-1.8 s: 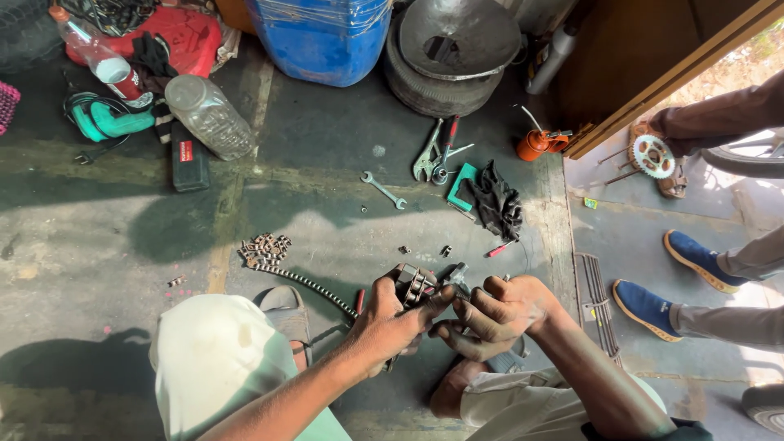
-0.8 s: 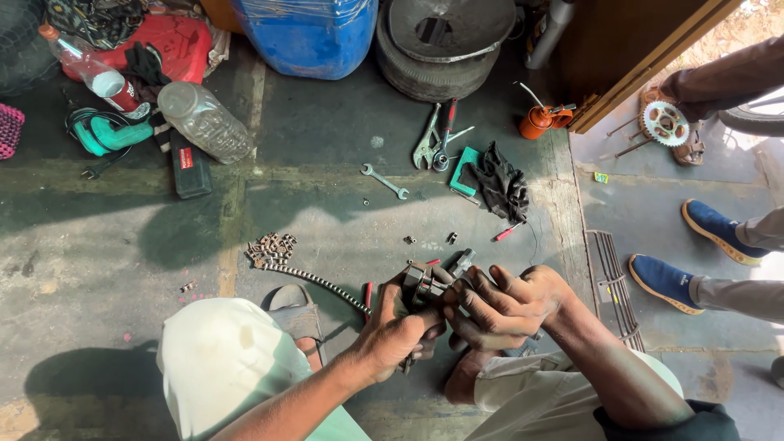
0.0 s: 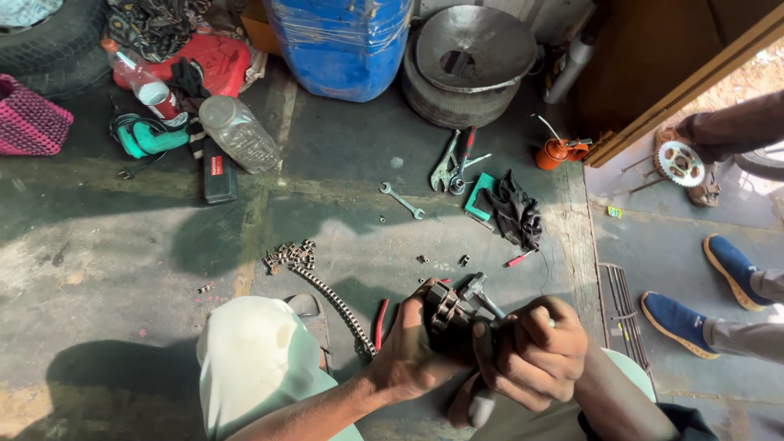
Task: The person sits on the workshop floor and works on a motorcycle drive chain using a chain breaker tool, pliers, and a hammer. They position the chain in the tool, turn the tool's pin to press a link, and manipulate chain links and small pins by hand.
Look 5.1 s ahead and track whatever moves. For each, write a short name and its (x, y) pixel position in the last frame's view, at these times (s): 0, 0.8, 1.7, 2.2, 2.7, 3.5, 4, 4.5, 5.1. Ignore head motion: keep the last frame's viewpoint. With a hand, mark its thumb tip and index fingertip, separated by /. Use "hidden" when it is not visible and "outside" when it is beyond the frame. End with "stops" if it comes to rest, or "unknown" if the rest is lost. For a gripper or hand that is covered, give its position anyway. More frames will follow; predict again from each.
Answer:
metal chain breaker tool: (447, 307) (445, 285) (443, 250) (448, 275) (433, 264) (420, 252) (424, 249) (435, 252) (394, 178)
motorcycle drive chain: (343, 309) (334, 321) (416, 349) (337, 328) (331, 325) (371, 346) (370, 344) (363, 364) (382, 340)
left hand: (473, 343)/(462, 323) (480, 307)/(465, 299) (470, 267)/(455, 249) (476, 295)/(457, 258) (450, 279)/(423, 247) (434, 265)/(412, 247) (440, 265)/(416, 247) (449, 261)/(421, 242) (411, 179)/(392, 179)
right hand: (507, 326)/(486, 335) (490, 286)/(479, 294) (479, 249)/(474, 238) (464, 312)/(481, 277) (482, 288)/(491, 253) (441, 287)/(446, 291) (454, 281)/(455, 259) (490, 234)/(458, 240) (425, 129)/(428, 170)

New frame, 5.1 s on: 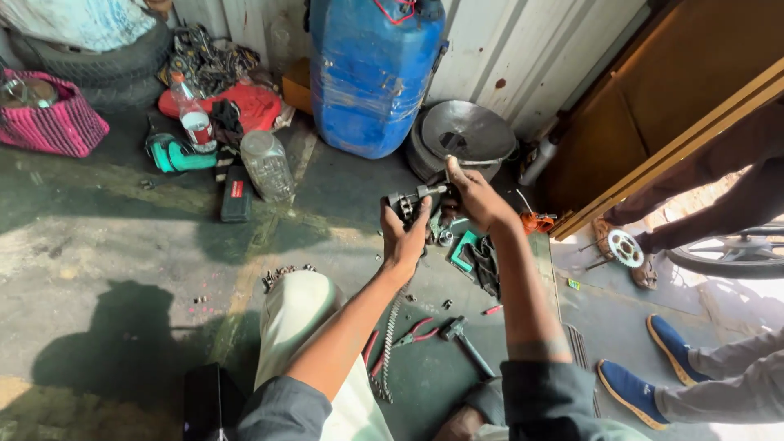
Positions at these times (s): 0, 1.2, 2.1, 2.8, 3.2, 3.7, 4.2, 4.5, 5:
metal chain breaker tool: (414, 200) (462, 324) (465, 429) outside outside outside outside (395, 342) (393, 331)
motorcycle drive chain: (390, 337) (343, 328) (372, 329) (356, 339) (358, 335) (358, 330) (360, 332) (338, 272) (410, 278)
left hand: (430, 200)/(411, 201) (481, 363)/(462, 342) outside outside (415, 434)/(406, 430) outside/(375, 432) outside/(380, 426) (366, 352)/(374, 327) (385, 321)/(379, 313)
right hand: (444, 164)/(440, 198) (531, 299)/(487, 297) (523, 397)/(479, 398) outside outside outside outside/(443, 438) (426, 367)/(416, 353) (423, 377)/(416, 341)

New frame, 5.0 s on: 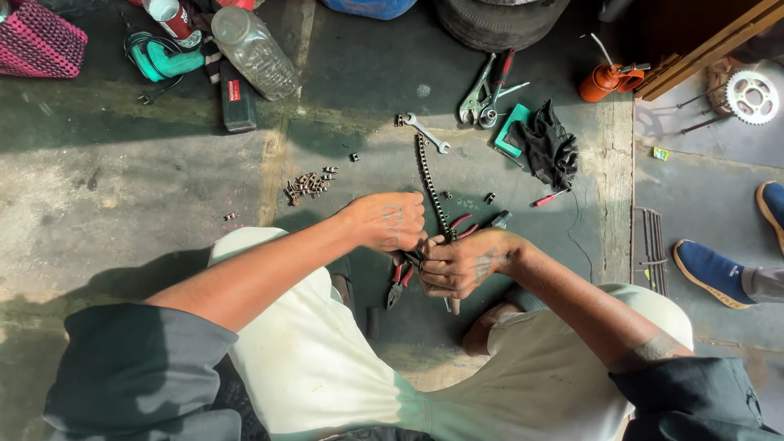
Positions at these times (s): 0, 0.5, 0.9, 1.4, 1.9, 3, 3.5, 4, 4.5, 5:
metal chain breaker tool: (414, 256) (411, 299) (412, 316) (418, 300) (423, 301) (485, 238) (477, 197) (477, 186) (477, 221) (485, 261)
motorcycle drive chain: (432, 192) (439, 211) (437, 216) (449, 218) (455, 215) (445, 201) (472, 247) (471, 251) (474, 253) (455, 207)
left hand: (407, 243)/(399, 235) (403, 285)/(392, 276) (394, 316)/(386, 295) (403, 290)/(388, 277) (410, 285)/(398, 272) (481, 273)/(472, 244) (485, 212)/(469, 196) (486, 203)/(469, 194) (485, 230)/(456, 206) (488, 256)/(465, 244)
right hand: (448, 303)/(436, 268) (444, 325)/(431, 305) (447, 332)/(441, 319) (451, 318)/(446, 307) (457, 316)/(450, 308) (549, 229)/(509, 227) (551, 179)/(501, 190) (475, 244)/(524, 152) (504, 230)/(524, 188) (518, 239)/(541, 230)

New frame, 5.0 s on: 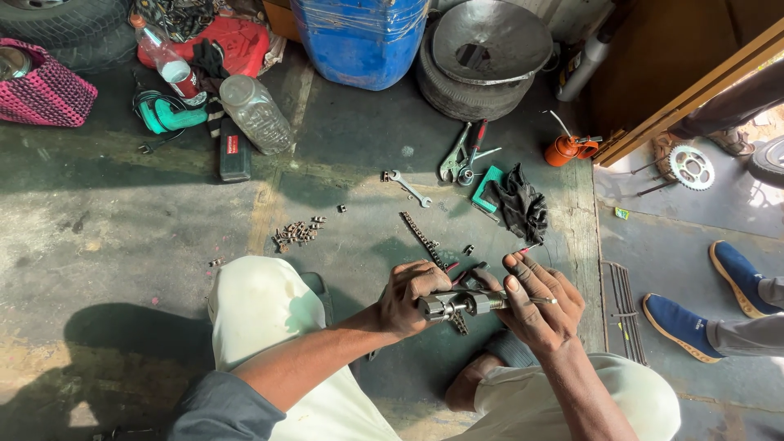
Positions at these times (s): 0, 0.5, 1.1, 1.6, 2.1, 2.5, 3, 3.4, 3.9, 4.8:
metal chain breaker tool: (458, 303) (456, 254) (451, 252) (444, 228) (446, 239) (445, 229) (449, 239) (452, 233) (451, 233) (457, 224)
motorcycle drive chain: (431, 250) (447, 301) (440, 322) (438, 311) (438, 315) (444, 319) (446, 335) (444, 326) (443, 321) (442, 320)
left hand: (461, 298)/(439, 285) (470, 281)/(453, 246) (474, 285)/(457, 243) (470, 252)/(455, 235) (464, 263)/(442, 221) (470, 247)/(450, 232) (473, 260)/(461, 249) (476, 246)/(457, 237) (471, 252)/(456, 231) (480, 243)/(469, 236)
right hand: (488, 282)/(508, 273) (476, 274)/(491, 245) (459, 279)/(468, 244) (469, 245)/(474, 226) (482, 252)/(469, 239) (483, 244)/(478, 239) (483, 235)/(468, 225) (484, 237)/(478, 231) (487, 248)/(470, 238) (486, 212)/(486, 215)

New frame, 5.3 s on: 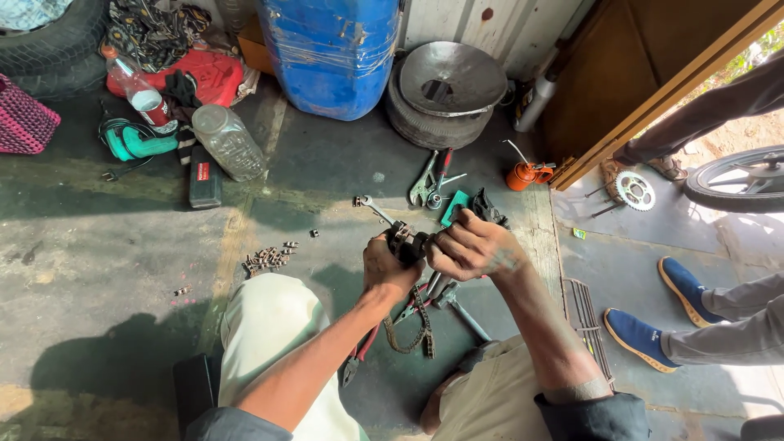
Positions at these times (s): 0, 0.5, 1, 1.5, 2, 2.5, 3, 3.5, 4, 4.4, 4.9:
metal chain breaker tool: (409, 244) (404, 258) (388, 259) (406, 269) (412, 254) (448, 264) (443, 263) (458, 265) (459, 265) (451, 261) (428, 250)
motorcycle drive chain: (412, 337) (420, 339) (423, 323) (436, 339) (435, 330) (438, 347) (446, 350) (448, 348) (442, 348) (442, 346) (432, 332)
left hand: (425, 254)/(409, 250) (415, 278)/(419, 271) (398, 277)/(389, 280) (425, 273)/(414, 292) (419, 268)/(413, 273) (466, 278)/(461, 270) (475, 279)/(456, 264) (478, 281)/(470, 271) (484, 280)/(464, 270) (475, 271)/(458, 276) (453, 250)/(439, 256)
right hand: (439, 239)/(438, 245) (435, 246)/(441, 246) (414, 259)/(419, 262) (428, 262)/(431, 262) (448, 252)/(452, 256) (481, 255)/(483, 256) (467, 265)/(478, 259) (501, 267)/(498, 266) (499, 271)/(499, 267) (484, 266)/(492, 262) (467, 240)/(472, 240)

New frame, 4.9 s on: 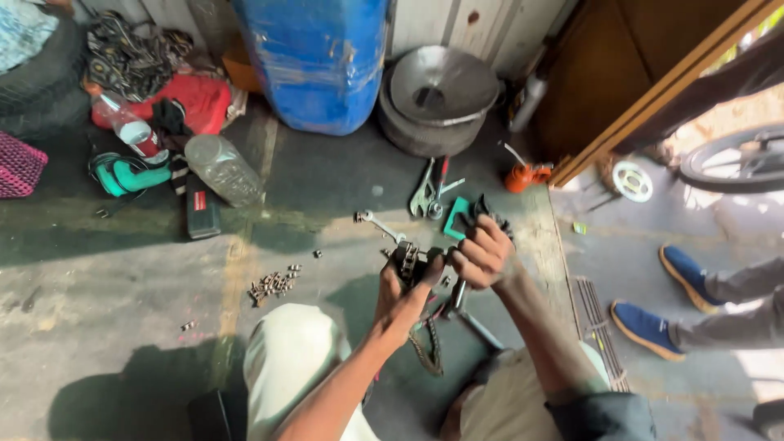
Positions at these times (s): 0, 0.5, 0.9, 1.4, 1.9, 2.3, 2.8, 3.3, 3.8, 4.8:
metal chain breaker tool: (419, 262) (429, 322) (406, 270) (416, 264) (417, 244) (424, 232) (433, 239) (429, 234) (435, 230) (424, 239)
motorcycle drive chain: (430, 345) (430, 366) (430, 341) (438, 338) (437, 344) (432, 350) (442, 361) (431, 363) (431, 356) (446, 336)
left hand: (443, 261)/(431, 267) (447, 330)/(408, 306) (415, 269)/(396, 265) (424, 267)/(412, 268) (441, 242)/(413, 238) (442, 236)/(418, 232) (452, 239)/(424, 234) (454, 236)/(429, 242) (455, 231)/(439, 238) (424, 231)/(432, 252)
right hand: (457, 249)/(462, 248) (486, 346)/(490, 272) (462, 240)/(444, 271) (453, 229)/(450, 262) (439, 202)/(454, 236) (436, 198)/(460, 229) (459, 192)/(464, 217) (444, 202)/(464, 218) (452, 199)/(478, 221) (437, 198)/(455, 217)

